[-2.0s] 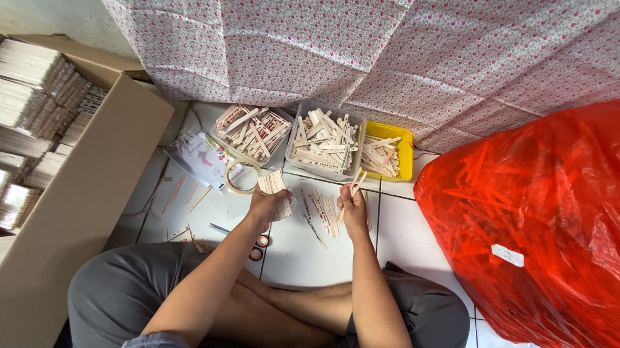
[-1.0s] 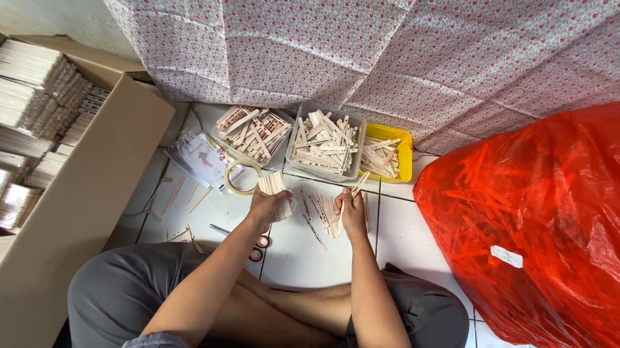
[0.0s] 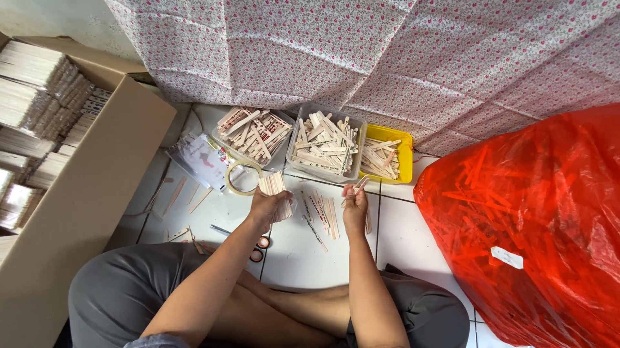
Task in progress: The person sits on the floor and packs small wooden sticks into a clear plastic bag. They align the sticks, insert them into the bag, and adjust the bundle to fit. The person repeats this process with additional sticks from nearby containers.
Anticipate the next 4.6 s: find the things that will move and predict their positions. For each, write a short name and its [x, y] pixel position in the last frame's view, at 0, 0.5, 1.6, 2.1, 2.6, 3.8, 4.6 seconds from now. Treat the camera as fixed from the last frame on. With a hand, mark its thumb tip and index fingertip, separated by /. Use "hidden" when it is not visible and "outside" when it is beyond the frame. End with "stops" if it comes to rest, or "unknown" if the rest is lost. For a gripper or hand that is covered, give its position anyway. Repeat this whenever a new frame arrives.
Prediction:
clear plastic bag of wooden sticks: [276, 195] [278, 193] [276, 186] [274, 190] [273, 190] [264, 184] [276, 188]
small bunch of wooden sticks: [356, 189] [349, 185] [337, 198] [356, 188] [346, 196] [297, 201] [303, 200]
left hand: [292, 197]/[278, 184] [295, 195]/[279, 184] [293, 187]/[278, 180] [291, 190]/[275, 183] [289, 190]/[272, 183] [281, 176]/[265, 176] [295, 186]/[275, 180]
right hand: [351, 187]/[345, 192] [351, 183]/[340, 189] [336, 180]/[334, 182] [351, 184]/[353, 181] [354, 185]/[345, 201] [298, 212]/[300, 198] [309, 219]/[312, 194]

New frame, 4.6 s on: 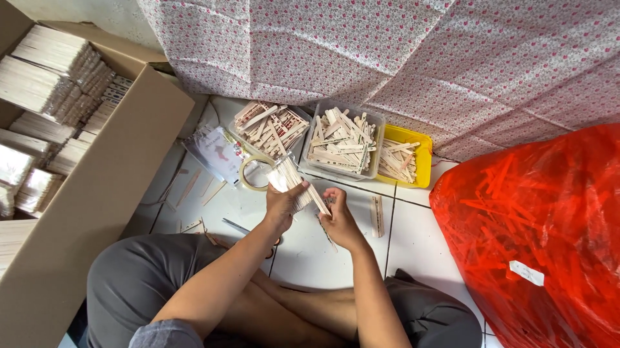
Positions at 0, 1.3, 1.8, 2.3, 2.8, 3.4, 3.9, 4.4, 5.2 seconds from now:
clear plastic bag of wooden sticks: [290, 185] [301, 192] [299, 189] [299, 188] [299, 187] [298, 188] [298, 188] [297, 191] [292, 187]
few printed wooden sticks: hidden hidden hidden hidden hidden hidden hidden [413, 160] [332, 215]
left hand: [309, 183]/[289, 176] [319, 190]/[303, 183] [314, 186]/[298, 182] [315, 184]/[299, 180] [313, 185]/[299, 180] [313, 185]/[299, 180] [313, 184]/[299, 179] [291, 186]/[296, 189] [283, 185]/[287, 185]
right hand: [322, 218]/[326, 192] [315, 210]/[320, 191] [398, 169]/[394, 164] [388, 168]/[386, 167] [394, 161]/[394, 158] [394, 165]/[396, 163] [394, 168]/[396, 168] [408, 166]/[405, 165] [336, 222]/[333, 223]

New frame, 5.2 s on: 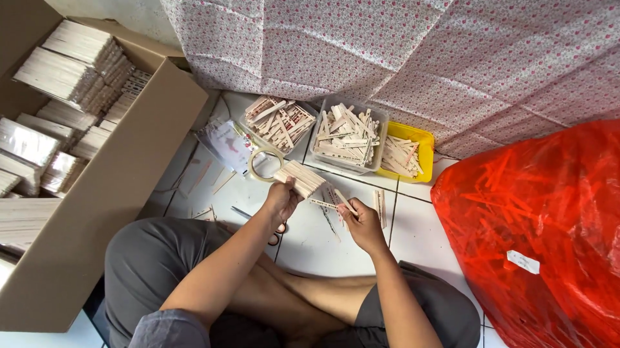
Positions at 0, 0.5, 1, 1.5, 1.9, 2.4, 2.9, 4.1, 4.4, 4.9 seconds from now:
clear plastic bag of wooden sticks: [299, 179] [307, 183] [311, 188] [309, 183] [318, 186] [318, 190] [327, 196] [295, 181] [292, 179] [297, 183]
few printed wooden sticks: [337, 203] [325, 203] [338, 199] [341, 197] [345, 198] [349, 204] hidden [349, 192] [329, 201] [321, 204]
left hand: [291, 176]/[294, 177] [303, 183]/[300, 179] [308, 191]/[304, 186] [314, 188]/[303, 182] [326, 195]/[312, 181] [325, 194]/[315, 187] [335, 200]/[326, 193] [308, 178]/[290, 174] [306, 175]/[290, 173] [312, 179]/[290, 176]
right hand: [341, 210]/[338, 211] [323, 210]/[318, 208] [322, 208]/[333, 204] [346, 203]/[342, 194] [348, 206]/[347, 191] [352, 215]/[345, 196] [341, 206]/[341, 190] [348, 206]/[345, 204] [336, 217]/[331, 207] [327, 214]/[324, 208]

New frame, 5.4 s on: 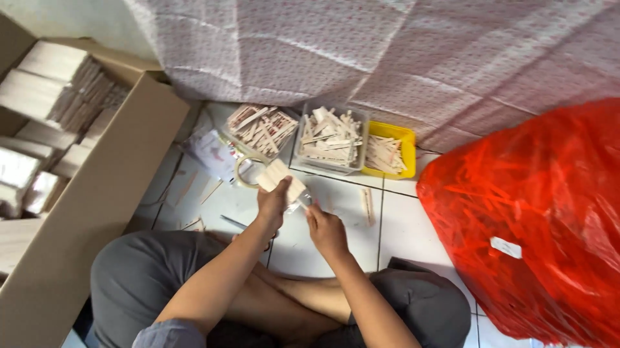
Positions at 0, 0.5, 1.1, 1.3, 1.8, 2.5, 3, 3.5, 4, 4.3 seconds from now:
clear plastic bag of wooden sticks: [282, 183] [282, 183] [284, 182] [281, 184] [280, 183] [271, 180] [295, 190] [286, 180] [287, 182] [288, 185]
few printed wooden sticks: [306, 205] [305, 203] [307, 202] [304, 204] [303, 206] [305, 208] [320, 205] [309, 199] stops
left hand: [293, 174]/[276, 175] [295, 173]/[277, 175] [300, 177]/[279, 173] [295, 177]/[273, 176] [297, 179]/[274, 177] [283, 173]/[265, 175] [311, 189]/[293, 182] [295, 177]/[285, 173] [306, 184]/[292, 178] [306, 188]/[291, 180]

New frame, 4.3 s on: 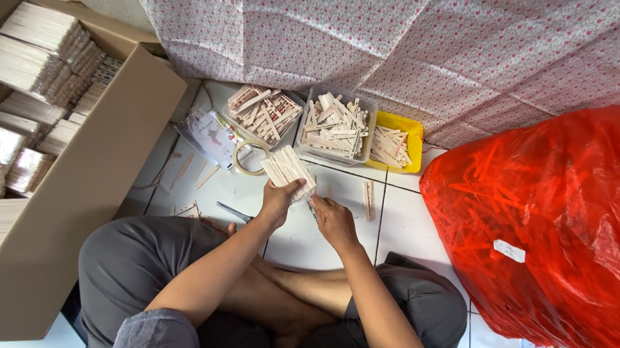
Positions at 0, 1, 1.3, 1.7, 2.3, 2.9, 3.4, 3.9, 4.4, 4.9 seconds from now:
clear plastic bag of wooden sticks: [289, 174] [289, 171] [287, 172] [288, 170] [288, 171] [292, 176] [290, 171] [292, 176] [303, 181] [307, 187]
left hand: [307, 178]/[292, 168] [308, 174]/[294, 164] [310, 179]/[293, 166] [307, 177]/[290, 163] [310, 176]/[296, 163] [314, 184]/[300, 170] [317, 183]/[298, 169] [308, 179]/[302, 173] [318, 185]/[309, 180] [312, 181]/[309, 189]
right hand: [314, 204]/[311, 198] [316, 199]/[318, 196] [314, 204]/[310, 196] [311, 202]/[310, 197] [316, 200]/[318, 195] [317, 201]/[318, 196] [318, 203]/[317, 200] [309, 211]/[314, 209] [306, 210]/[323, 178] [294, 210]/[309, 185]

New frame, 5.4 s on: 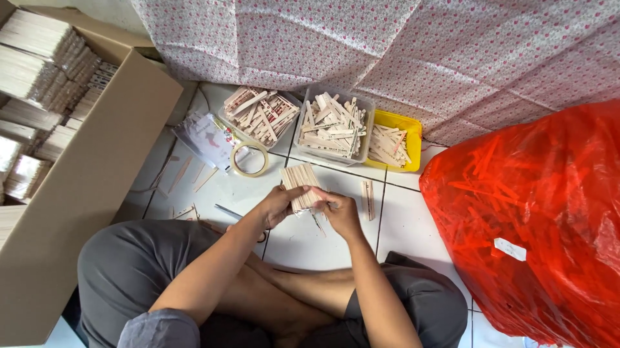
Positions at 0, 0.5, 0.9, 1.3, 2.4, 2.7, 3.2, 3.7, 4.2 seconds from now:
clear plastic bag of wooden sticks: [302, 188] [309, 197] [311, 203] [306, 186] [309, 194] [308, 195] [303, 190] stops
left hand: [311, 184]/[305, 189] [293, 171]/[267, 172] [314, 189]/[314, 186] [302, 186]/[302, 180] [300, 173]/[300, 173] [312, 188]/[310, 179] [310, 194]/[309, 184] stops
right hand: [311, 204]/[311, 190] [319, 194]/[321, 190] [321, 186]/[317, 185] [314, 190]/[312, 182] [329, 174]/[324, 175] [318, 179]/[316, 176] [307, 187]/[310, 184] stops

